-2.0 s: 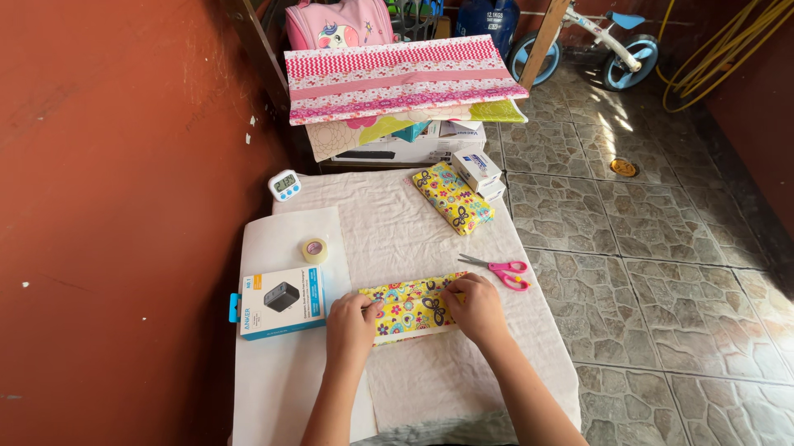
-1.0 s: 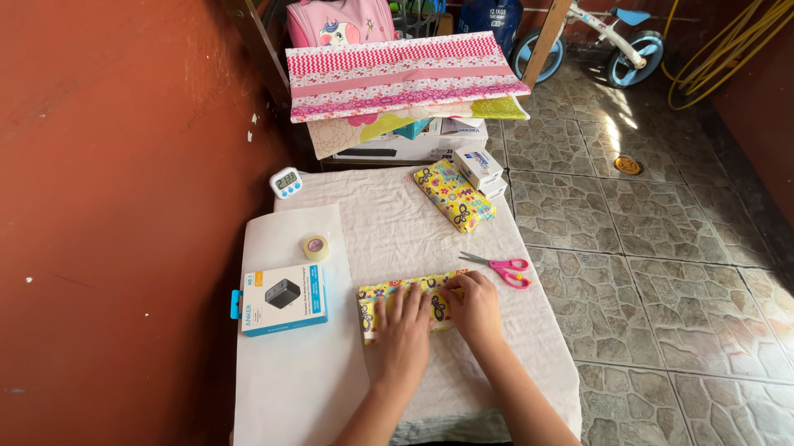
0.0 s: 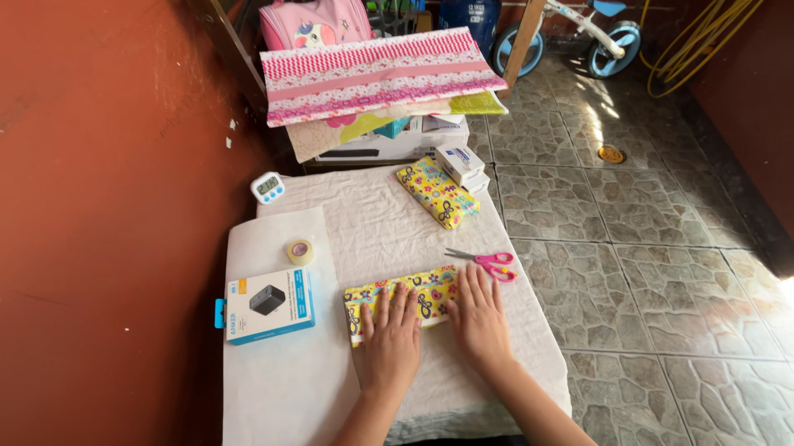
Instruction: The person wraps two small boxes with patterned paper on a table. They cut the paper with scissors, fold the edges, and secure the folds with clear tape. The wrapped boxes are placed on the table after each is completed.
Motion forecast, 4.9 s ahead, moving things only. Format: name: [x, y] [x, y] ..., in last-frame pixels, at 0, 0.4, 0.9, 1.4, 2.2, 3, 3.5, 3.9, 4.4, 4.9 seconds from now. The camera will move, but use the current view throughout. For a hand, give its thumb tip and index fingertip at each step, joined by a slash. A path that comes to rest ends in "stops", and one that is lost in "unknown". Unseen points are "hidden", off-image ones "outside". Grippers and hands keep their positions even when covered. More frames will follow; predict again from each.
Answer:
left hand: [419, 321]/[413, 289] [411, 317]/[395, 286] [395, 326]/[344, 300] [403, 317]/[392, 287] [416, 330]/[408, 292] [407, 316]/[401, 292] [390, 310]/[396, 294] [387, 310]/[396, 296] [375, 322]/[396, 298] [372, 330]/[396, 301]
right hand: [452, 303]/[462, 267] [412, 311]/[417, 281] [410, 314]/[416, 282] [423, 307]/[427, 274] [455, 306]/[449, 279] [454, 293]/[451, 274] [452, 297]/[452, 277] [423, 309]/[413, 294] [434, 314]/[413, 297] [440, 320]/[414, 299]

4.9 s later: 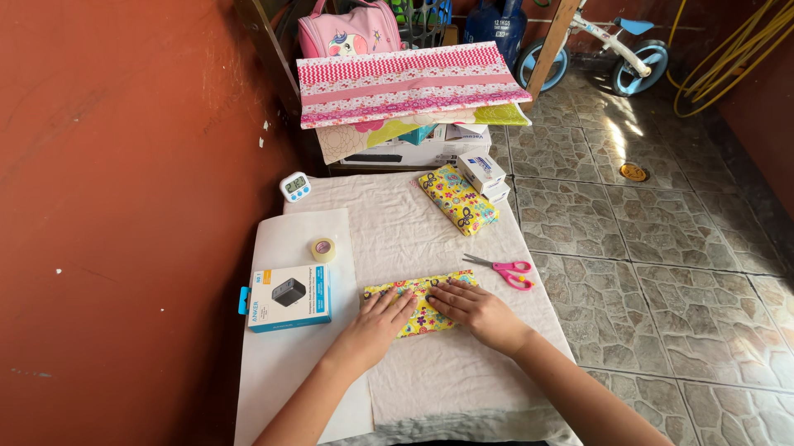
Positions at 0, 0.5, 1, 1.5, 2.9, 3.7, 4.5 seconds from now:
left hand: [388, 325]/[412, 299] [376, 327]/[392, 296] [435, 324]/[425, 287] [435, 322]/[427, 288] [421, 311]/[414, 279] [406, 301]/[385, 269] [333, 252]/[329, 234]
right hand: [454, 318]/[430, 297] [458, 318]/[430, 296] [461, 320]/[433, 298] [495, 302]/[482, 269] [436, 307]/[447, 274] [476, 290]/[497, 262] [380, 257]/[374, 244]

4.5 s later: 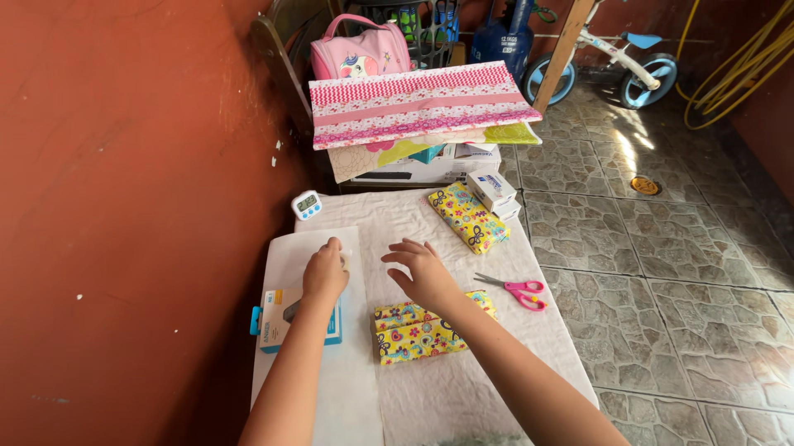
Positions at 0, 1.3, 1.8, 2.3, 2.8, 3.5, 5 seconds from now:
roll of clear tape: [340, 261] [444, 277] [450, 285] [455, 292] [429, 266] [426, 272] [410, 269]
pink-handled scissors: [512, 289] [512, 289] [511, 287] [510, 285] [509, 284] [473, 278] [464, 270]
left hand: [345, 266]/[341, 248] [454, 286]/[446, 258] [467, 285]/[457, 266] [473, 293]/[471, 263] [439, 272]/[442, 242] [434, 286]/[440, 249] [414, 286]/[423, 221]
right hand: [391, 273]/[386, 259] [456, 266]/[452, 265] [468, 257]/[473, 260] [474, 251]/[477, 252] [527, 288]/[528, 285] [487, 289]/[485, 293] [482, 279]/[479, 260]

